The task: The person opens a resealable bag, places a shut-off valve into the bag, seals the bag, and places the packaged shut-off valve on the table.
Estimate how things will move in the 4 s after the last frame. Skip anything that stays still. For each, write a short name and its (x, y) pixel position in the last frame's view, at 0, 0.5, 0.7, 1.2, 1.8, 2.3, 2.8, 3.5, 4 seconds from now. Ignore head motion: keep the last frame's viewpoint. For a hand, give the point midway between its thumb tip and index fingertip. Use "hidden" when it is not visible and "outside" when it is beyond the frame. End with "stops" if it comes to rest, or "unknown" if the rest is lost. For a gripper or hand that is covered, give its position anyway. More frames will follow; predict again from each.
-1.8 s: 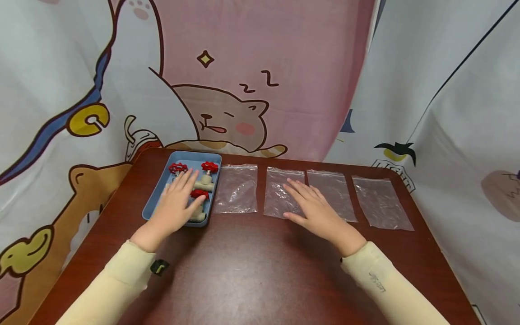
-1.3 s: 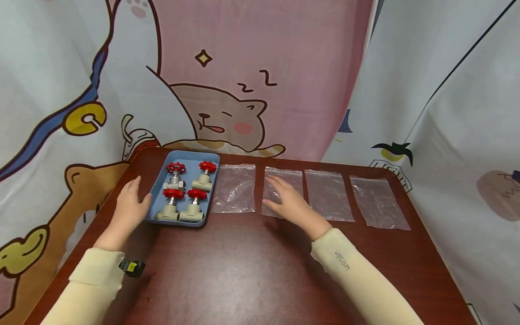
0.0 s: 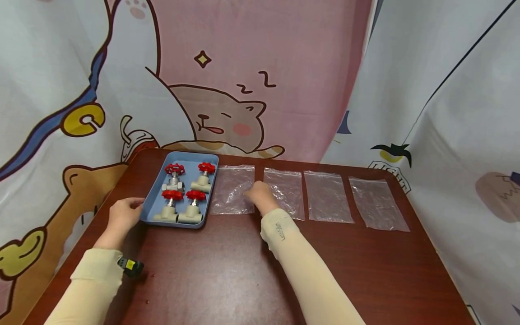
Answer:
clear resealable plastic bag: (232, 190) (232, 190) (233, 189) (232, 190) (237, 188) (246, 183) (261, 183) (272, 201) (275, 211)
left hand: (146, 203) (147, 202) (147, 202) (148, 202) (148, 202) (148, 202) (147, 203) (204, 186) (244, 192)
right hand: (256, 193) (258, 195) (260, 195) (255, 195) (259, 189) (270, 184) (288, 188) (302, 198) (302, 199)

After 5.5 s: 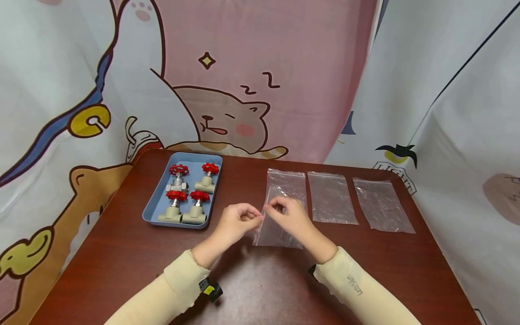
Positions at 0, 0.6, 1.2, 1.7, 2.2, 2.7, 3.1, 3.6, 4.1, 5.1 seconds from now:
clear resealable plastic bag: (279, 227) (278, 227) (276, 222) (277, 238) (273, 224) (273, 213) (268, 213) (269, 228) (269, 230) (272, 219)
left hand: (268, 219) (257, 216) (254, 217) (272, 212) (261, 203) (253, 196) (251, 193) (260, 200) (261, 203) (254, 201)
right hand: (272, 209) (285, 211) (293, 217) (282, 225) (280, 227) (310, 222) (305, 230) (272, 228) (269, 230) (280, 228)

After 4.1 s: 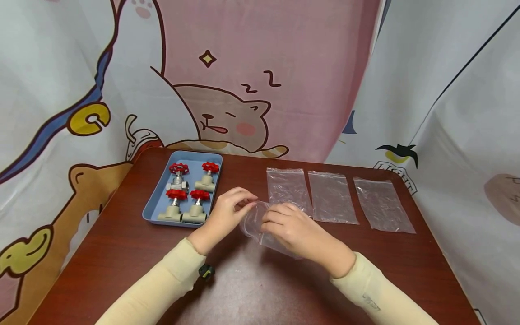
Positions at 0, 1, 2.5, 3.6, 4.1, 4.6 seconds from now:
clear resealable plastic bag: (270, 230) (273, 219) (277, 209) stops
silver shut-off valve with red handwheel: (178, 177) (178, 177) (178, 177) (181, 177) (179, 173) (177, 161)
left hand: (262, 203) (255, 200) (180, 173) (186, 180) (183, 174) (180, 159)
right hand: (270, 230) (281, 228) (287, 221) stops

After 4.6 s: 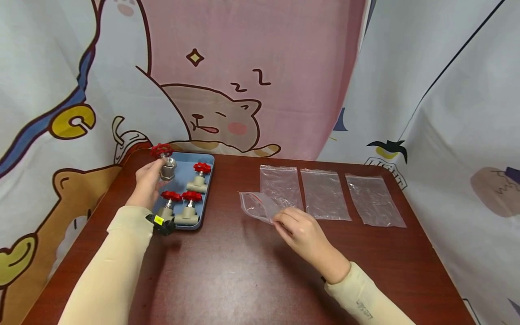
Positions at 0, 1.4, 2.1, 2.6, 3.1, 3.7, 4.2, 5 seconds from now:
clear resealable plastic bag: (267, 209) (271, 204) (273, 204) (272, 205) (272, 206) (277, 210) (281, 207) (279, 213)
silver shut-off valve with red handwheel: (166, 163) (193, 170) (217, 184) (228, 189) (235, 199) (239, 209) (244, 210) (250, 219)
left hand: (170, 161) (192, 164) (215, 181) (227, 184) (234, 193) (240, 202) (243, 204) (250, 212)
right hand: (280, 221) (282, 218) (280, 217) (276, 220) (275, 219) (271, 218) (264, 217) (263, 217)

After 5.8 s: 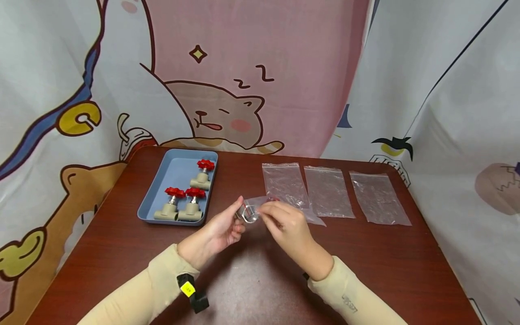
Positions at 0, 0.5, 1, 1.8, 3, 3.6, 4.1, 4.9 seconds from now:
clear resealable plastic bag: (281, 209) (281, 214) (274, 217) (270, 214) (273, 224) (269, 217) (264, 210) (259, 214)
left hand: (251, 206) (260, 221) (260, 212) (255, 211) (257, 210) (249, 214) (247, 217) (244, 219)
right hand: (264, 213) (271, 205) (268, 203) (272, 199) (282, 197) (287, 195) stops

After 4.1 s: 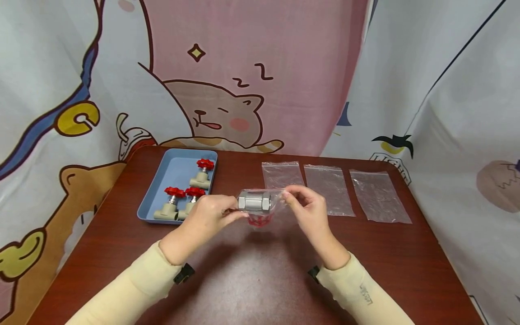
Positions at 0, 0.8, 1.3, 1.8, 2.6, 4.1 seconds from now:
clear resealable plastic bag: (263, 209) (259, 214) (268, 211) (273, 219) (274, 224) (275, 223)
silver shut-off valve with red handwheel: (256, 207) (255, 210) (264, 219) (269, 226) (268, 232) (269, 227)
left hand: (247, 217) (243, 218) (244, 211) (245, 205) (248, 212) (276, 204)
right hand: (288, 194) (286, 197) (290, 191) (289, 196) (293, 201) (281, 204)

